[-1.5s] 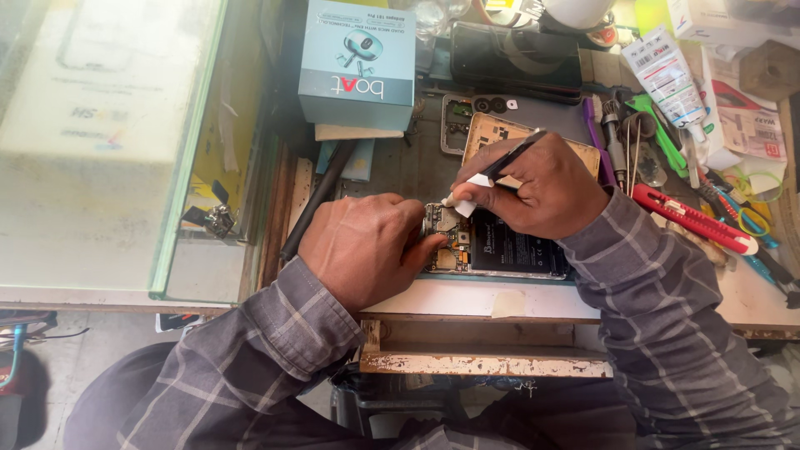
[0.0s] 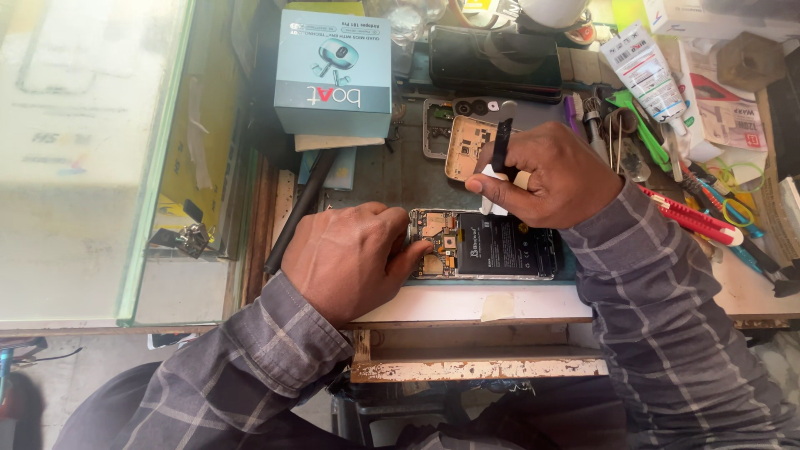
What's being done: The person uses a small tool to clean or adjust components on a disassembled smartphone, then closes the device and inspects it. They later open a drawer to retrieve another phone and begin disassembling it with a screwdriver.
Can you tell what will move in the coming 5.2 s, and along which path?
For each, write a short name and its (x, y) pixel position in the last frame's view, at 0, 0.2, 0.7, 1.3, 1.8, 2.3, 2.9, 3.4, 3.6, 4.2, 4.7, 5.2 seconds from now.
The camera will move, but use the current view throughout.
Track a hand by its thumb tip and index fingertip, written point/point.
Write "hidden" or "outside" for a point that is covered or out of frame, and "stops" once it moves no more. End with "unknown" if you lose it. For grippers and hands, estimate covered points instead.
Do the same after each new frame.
tweezers with white tissue: (495, 176) (499, 175) (514, 182) (543, 183) (500, 196) (501, 198) (493, 198) (481, 195) (479, 193) (477, 195) stops
right hand: (467, 188)/(474, 181) (474, 186)/(477, 181) (493, 197)/(515, 199) (522, 199)/(547, 206) (478, 218)/(483, 216) (477, 220)/(486, 217) (468, 224)/(474, 216) (458, 221)/(457, 210) (459, 209)/(456, 202) (457, 214)/(453, 206) stops

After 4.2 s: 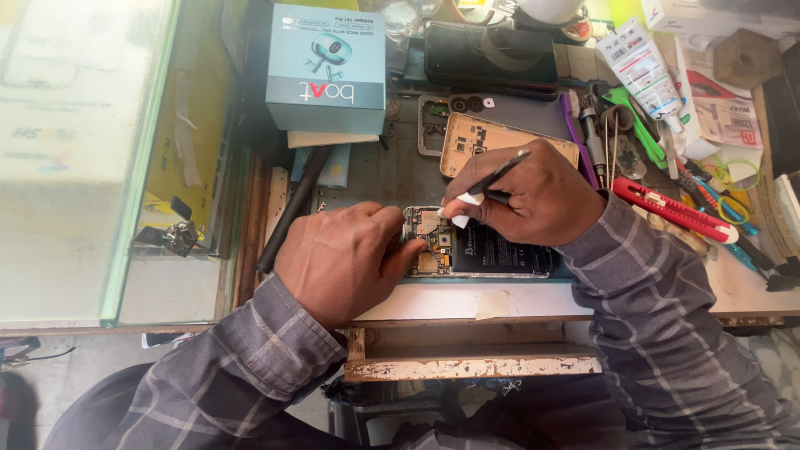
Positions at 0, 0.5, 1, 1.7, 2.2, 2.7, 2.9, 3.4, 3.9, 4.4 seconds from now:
tweezers with white tissue: (476, 193) (477, 196) (481, 197) (482, 195) (517, 158) (618, 79) (669, 75) hidden hidden hidden
gold phone back cover: (508, 151) (508, 151) (508, 151) (508, 151) (508, 151) (508, 151) (508, 151) (508, 151) (521, 158) (503, 173)
right hand: (456, 212)/(453, 203) (457, 216)/(453, 205) (459, 218)/(454, 208) (461, 210)/(456, 203) (482, 170)/(482, 157) (583, 78)/(576, 75) (642, 80)/(653, 59) (582, 95)/(609, 54) (547, 141)/(550, 129) (544, 145)/(552, 140)

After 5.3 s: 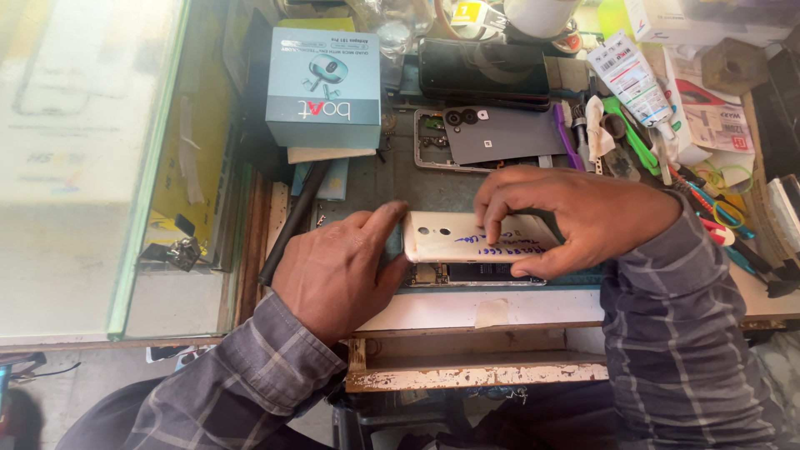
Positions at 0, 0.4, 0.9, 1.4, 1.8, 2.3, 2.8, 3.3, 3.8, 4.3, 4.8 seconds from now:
gold phone back cover: (481, 238) (480, 218) (474, 196) (475, 210) (464, 249) (465, 231) (467, 225) (474, 202) (441, 217) (440, 216) (433, 214)
white-front smartphone: (476, 257) (471, 253) (471, 253) (471, 253) (471, 253) (468, 237) (469, 229) (471, 214) (444, 226) (441, 224) (435, 220)
left hand: (405, 258)/(401, 204) (395, 240)/(396, 199) (401, 241)/(391, 178) (370, 229)/(371, 160) (367, 230)/(368, 159) (378, 227)/(373, 164) (385, 226)/(374, 159) (401, 223)/(353, 183) (462, 243)/(444, 185) (450, 241)/(436, 193) (443, 242)/(421, 182)
right hand: (519, 274)/(501, 241) (514, 231)/(492, 208) (501, 197)/(491, 176) (506, 222)/(494, 201) (500, 292)/(490, 250) (494, 272)/(471, 221) (490, 266)/(466, 208) (493, 238)/(487, 189) (466, 251)/(434, 189) (473, 271)/(424, 190) (472, 284)/(416, 200)

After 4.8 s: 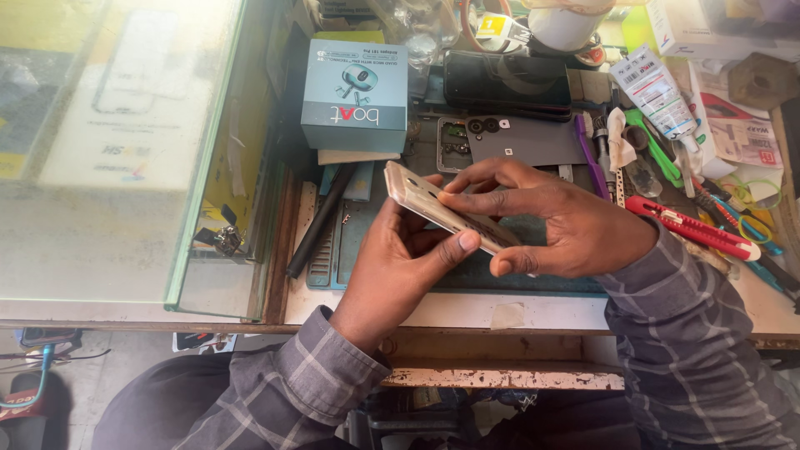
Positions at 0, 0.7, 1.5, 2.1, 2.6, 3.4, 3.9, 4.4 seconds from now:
gold phone back cover: (460, 212) (434, 215) (449, 235) (487, 272) (486, 269) (447, 203) (453, 211) (482, 213)
white-front smartphone: (458, 221) (433, 222) (449, 238) (487, 273) (486, 270) (446, 206) (450, 214) (478, 220)
left hand: (465, 242)/(445, 185) (432, 207)/(435, 190) (446, 243)/(449, 179) (487, 286)/(492, 269) (489, 268)/(497, 255) (441, 218)/(442, 205) (449, 223)/(453, 204) (442, 230)/(413, 249)
right hand: (493, 282)/(441, 201) (467, 251)/(436, 196) (494, 214)/(499, 232) (516, 214)/(517, 243) (515, 172)/(517, 211) (483, 213)/(475, 212) (473, 247)/(474, 187) (508, 245)/(478, 205)

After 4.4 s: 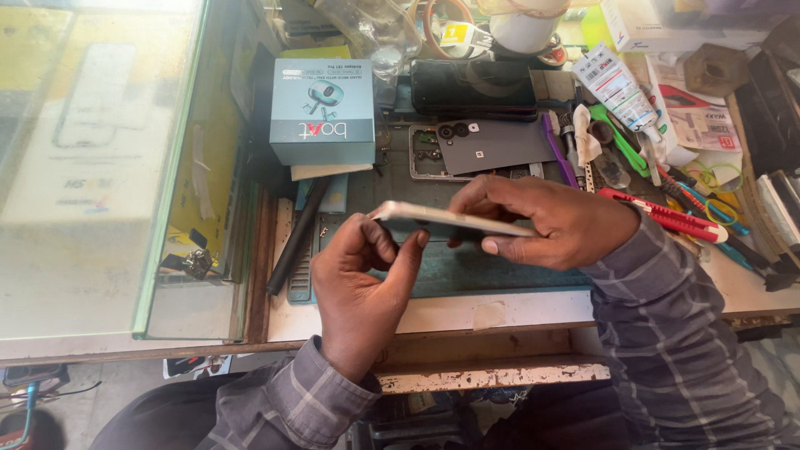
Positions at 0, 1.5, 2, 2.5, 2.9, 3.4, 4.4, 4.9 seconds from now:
gold phone back cover: (456, 219) (449, 245) (448, 243) (453, 256) (452, 264) (445, 266) (428, 269) (431, 267)
white-front smartphone: (454, 226) (449, 242) (448, 241) (452, 252) (451, 260) (442, 262) (425, 261) (429, 261)
left hand: (419, 239)/(392, 259) (381, 246)/(366, 172) (418, 254)/(371, 168) (391, 281)/(424, 196) (388, 283)/(431, 201) (381, 287)/(432, 206) (475, 309)/(458, 281) (468, 307)/(448, 275)
right hand: (485, 248)/(453, 212) (481, 251)/(477, 214) (484, 211)/(475, 194) (536, 232)/(499, 211) (521, 276)/(501, 237) (503, 288)/(497, 254) (468, 305)/(469, 271) (467, 303)/(470, 269)

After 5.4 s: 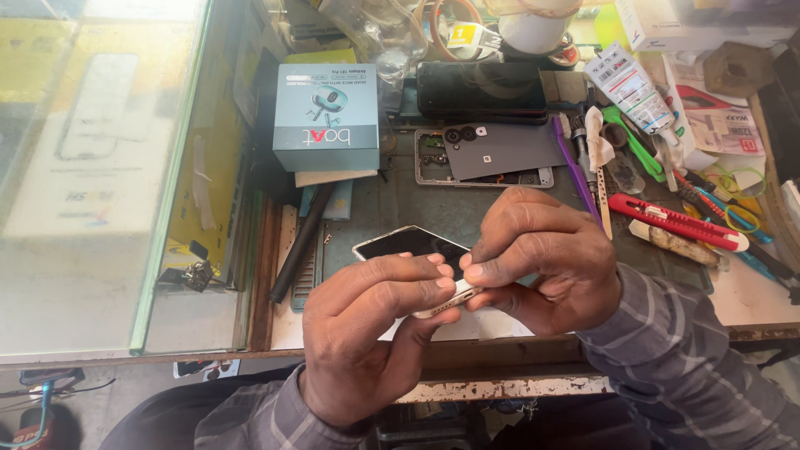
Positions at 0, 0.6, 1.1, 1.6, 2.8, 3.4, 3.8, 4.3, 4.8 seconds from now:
gold phone back cover: (422, 273) (424, 273) (459, 251) (448, 264) (443, 272) (437, 260) (431, 267) (430, 254) (425, 281)
white-front smartphone: (421, 265) (421, 267) (459, 241) (448, 259) (442, 267) (434, 254) (428, 261) (430, 250) (425, 274)
left hand: (458, 306)/(445, 288) (461, 305)/(451, 286) (404, 262)/(433, 220) (431, 278)/(417, 258) (406, 287)/(415, 254) (383, 278)/(406, 241) (390, 279)/(399, 240) (399, 273)/(401, 243) (400, 303)/(408, 276)
right hand: (468, 310)/(476, 278) (460, 314)/(464, 277) (502, 243)/(509, 216) (497, 266)/(498, 243) (463, 291)/(435, 252) (458, 264)/(434, 233) (451, 265)/(428, 238) (453, 262)/(446, 230) (445, 260)/(425, 240)

